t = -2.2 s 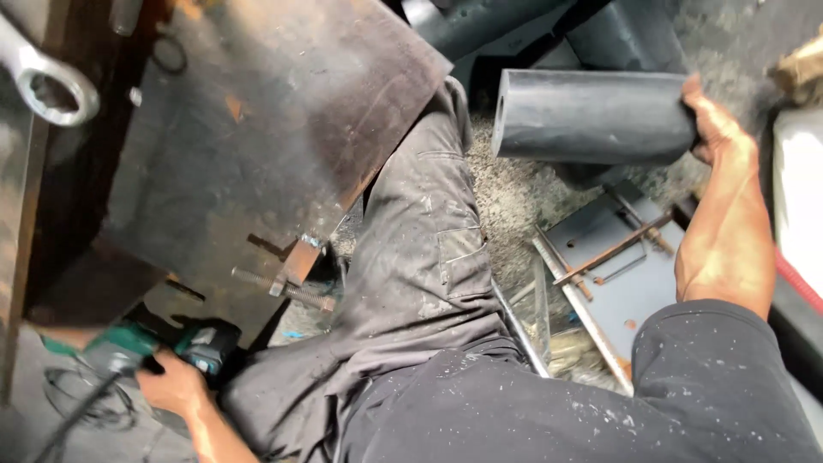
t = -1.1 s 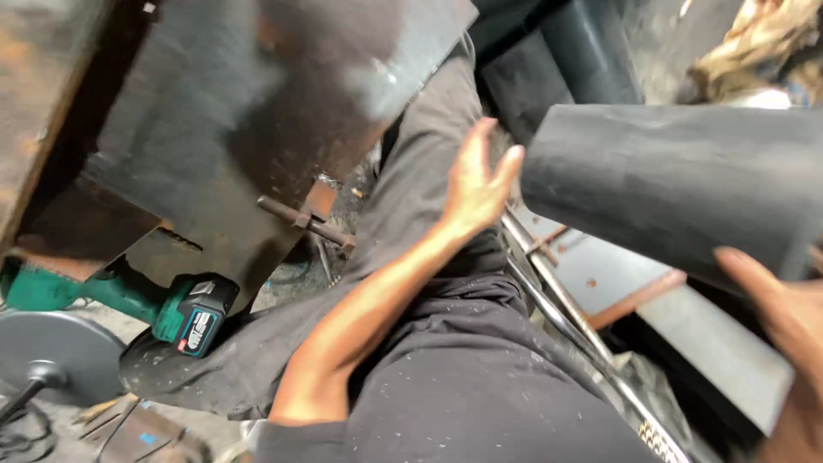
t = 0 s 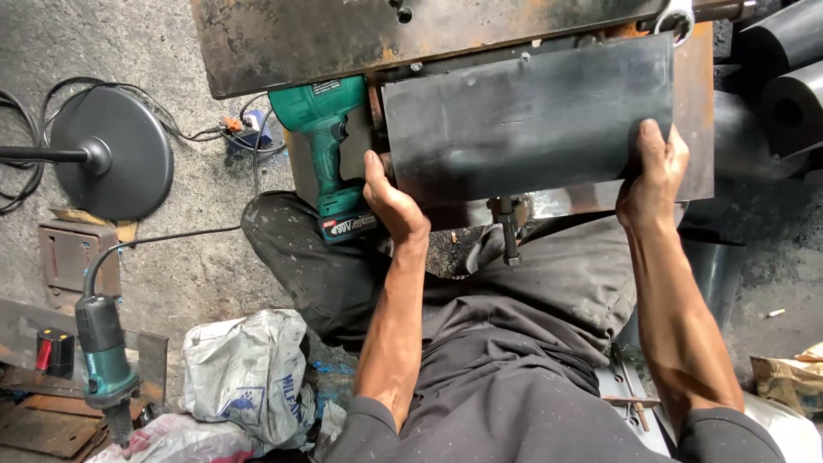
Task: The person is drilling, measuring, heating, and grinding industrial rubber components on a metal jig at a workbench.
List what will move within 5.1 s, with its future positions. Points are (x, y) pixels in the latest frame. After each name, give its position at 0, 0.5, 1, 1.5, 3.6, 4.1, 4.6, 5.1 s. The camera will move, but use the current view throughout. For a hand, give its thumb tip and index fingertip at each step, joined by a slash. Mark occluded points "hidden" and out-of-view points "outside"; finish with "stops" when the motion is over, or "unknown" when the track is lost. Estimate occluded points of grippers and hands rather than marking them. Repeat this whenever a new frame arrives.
black rubber fender block: (527, 120) (500, 114) (498, 85) (498, 68) (489, 95) stops
long welded steel clamp bar: hidden hidden hidden hidden (594, 62) (564, 129) (522, 125) (511, 124)
dark hex-head clamping bolt: (508, 231) (508, 231) (508, 231) (508, 231) (508, 231) (508, 231) (524, 202) (520, 200)
left hand: (366, 163)/(407, 166) (370, 159)/(393, 161) (422, 167)/(437, 166) (417, 126)/(429, 129) (610, 30)/(560, 8) (534, 154)/(564, 73) (502, 169)/(539, 108) (481, 164)/(512, 103)
right hand: (649, 132)/(636, 116) (591, 129)/(589, 117) (549, 153)/(587, 112) (550, 117)/(592, 73) (656, 163)/(648, 162) (641, 171)/(633, 171) (534, 238)/(533, 222) (534, 230)/(525, 233)

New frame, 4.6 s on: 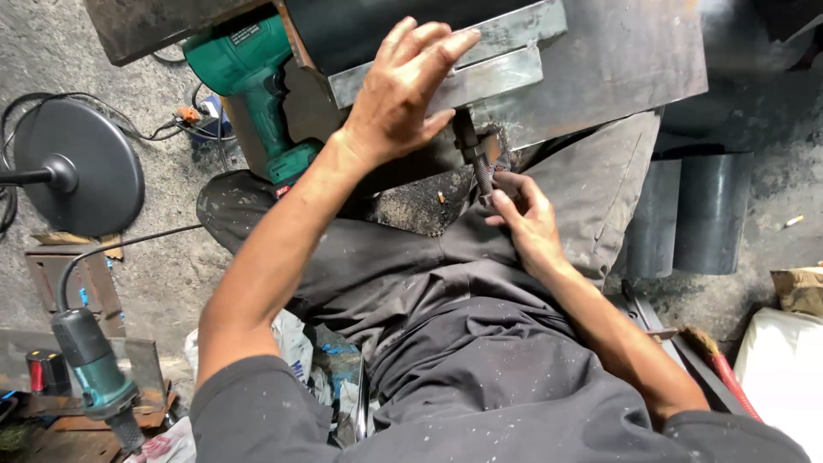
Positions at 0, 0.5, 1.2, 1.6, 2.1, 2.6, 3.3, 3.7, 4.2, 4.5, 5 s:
long welded steel clamp bar: (457, 64) (452, 68) (457, 73) (463, 71) (466, 66) (466, 65) (463, 65) (472, 61) (474, 56) (471, 50) (474, 59)
left hand: (446, 120)/(469, 38) (428, 120)/(447, 40) (421, 90)/(444, 47) (424, 93)/(456, 46) (427, 111)/(458, 43) (430, 115)/(459, 43) (428, 114)/(458, 43) (426, 102)/(467, 37) (441, 114)/(471, 35) (442, 111)/(466, 33) (457, 113)/(471, 34)
right hand: (494, 197)/(494, 180) (496, 188)/(488, 193) (500, 186)/(475, 205) (513, 184)/(481, 202) (515, 185)/(481, 203) (514, 183)/(481, 203) (507, 182)/(479, 201) (508, 175)/(484, 201) (510, 170)/(488, 199) (513, 167)/(485, 197) (516, 179)/(495, 200)

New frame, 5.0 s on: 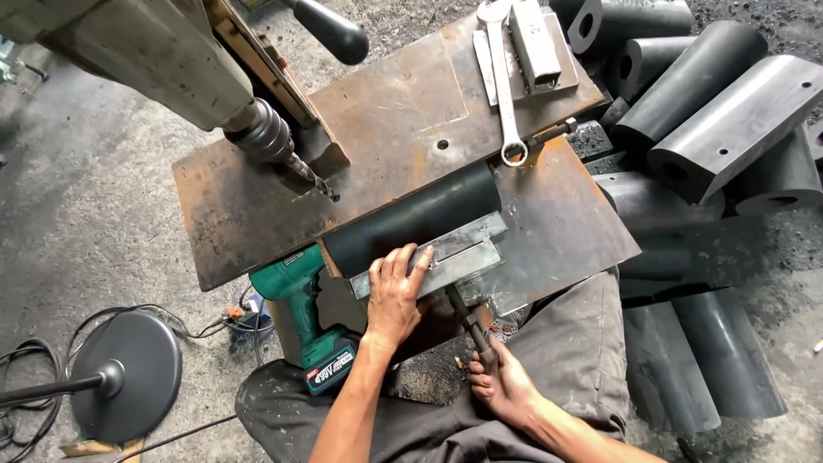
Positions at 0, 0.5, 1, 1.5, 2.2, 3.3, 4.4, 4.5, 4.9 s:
silver combination wrench: (503, 84) (503, 84) (503, 84) (503, 84) (503, 84) (446, 126) (431, 120) stops
steel plate with square tube: (530, 51) (530, 51) (530, 51) (530, 51) (530, 51) (530, 51) hidden hidden (533, 190)
left hand: (431, 295)/(428, 248) (429, 299)/(427, 249) (430, 300)/(427, 250) (429, 300)/(428, 248) (437, 307)/(447, 243) (435, 296)/(450, 240) (442, 288)/(451, 236) stops
right hand: (493, 335)/(480, 356) (497, 334)/(477, 359) (496, 330)/(478, 357) (491, 326)/(480, 358) (491, 344)/(481, 352) (468, 186)/(464, 193) unknown

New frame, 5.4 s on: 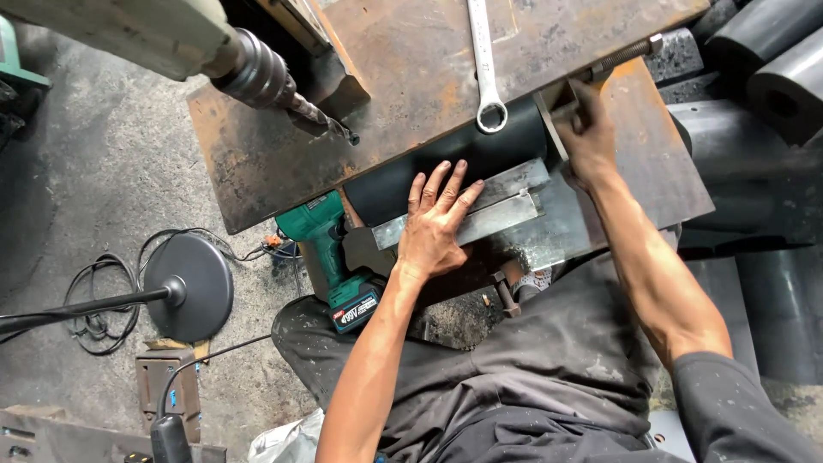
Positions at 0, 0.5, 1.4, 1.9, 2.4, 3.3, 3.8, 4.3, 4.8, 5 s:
long threaded hex bolt: (622, 57) (624, 44) (602, 61) (605, 63) (608, 68) (604, 69) (605, 73) (603, 73) (602, 80) (602, 80)
left hand: (457, 240)/(480, 184) (456, 239)/(477, 182) (464, 262)/(472, 199) (464, 260)/(473, 199) (464, 259)/(478, 199) stops
right hand: (556, 127)/(571, 93) (649, 45)/(667, 30) (630, 28)/(627, 58) (634, 23)/(634, 58) (638, 37)/(632, 68) (633, 40)/(625, 65) (633, 48)/(623, 60) (634, 48)/(624, 65) (631, 50)/(629, 67) (632, 58)/(638, 69)

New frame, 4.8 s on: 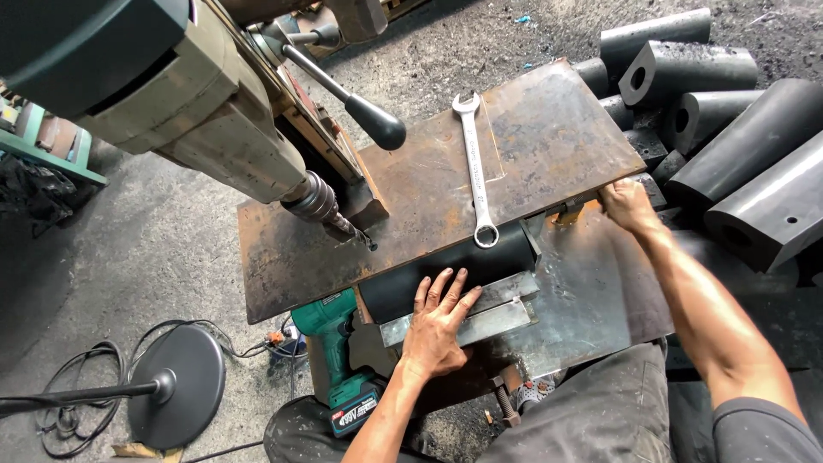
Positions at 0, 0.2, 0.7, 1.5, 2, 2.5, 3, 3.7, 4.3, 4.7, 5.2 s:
silver combination wrench: (476, 170) (476, 170) (476, 170) (476, 170) (481, 181) (608, 318) (659, 283) (632, 260) (618, 248) (649, 251) (719, 199)
steel plate with square tube: (532, 237) (532, 237) (532, 237) (532, 237) (532, 237) (532, 237) (548, 247) (552, 238) (548, 238) (546, 238) (549, 254)
long threaded hex bolt: (581, 199) (581, 199) (583, 200) (591, 196) (586, 206) (586, 206) (586, 206) (589, 209) (583, 213) (598, 205) (624, 205)
left hand: (455, 338)/(476, 286) (459, 339)/(478, 288) (462, 342)/(478, 289) (460, 330)/(481, 281) (462, 339)/(475, 285) (485, 324)/(483, 280) (548, 263)/(540, 208) (550, 256)/(544, 204) (548, 257)/(544, 206) (546, 257)/(544, 205) (553, 266)/(542, 208)
right hand: (604, 179)/(603, 191) (605, 185)/(610, 194) (606, 183)/(604, 183) (617, 184)/(620, 189) (465, 233)/(481, 203) (641, 372)/(655, 372) (680, 341)/(683, 340) (651, 302)/(651, 300) (626, 273)/(626, 271) (675, 296)/(671, 291) (755, 199)/(750, 198)

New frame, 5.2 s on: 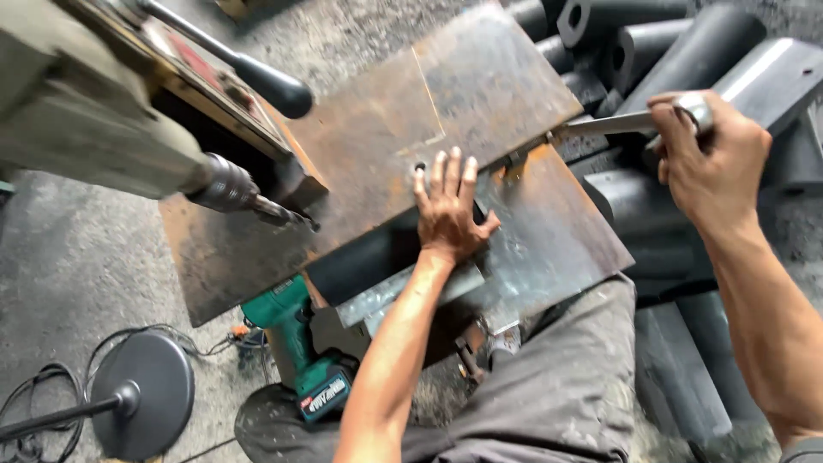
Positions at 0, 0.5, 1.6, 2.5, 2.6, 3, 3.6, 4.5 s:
silver combination wrench: (630, 122) (635, 142) (594, 213) (612, 154) (613, 182) (572, 210) (611, 149) (560, 219)
steel plate with square tube: (486, 206) (479, 208) (480, 194) (478, 193) (476, 192) (477, 190) (477, 188) (477, 196)
right hand: (660, 117)/(658, 116) (613, 125)/(601, 134) (590, 235)/(591, 224) (581, 147)/(573, 149) (589, 175)/(582, 178) (563, 227)/(567, 220) (592, 133)/(587, 139) (550, 235)/(553, 228)

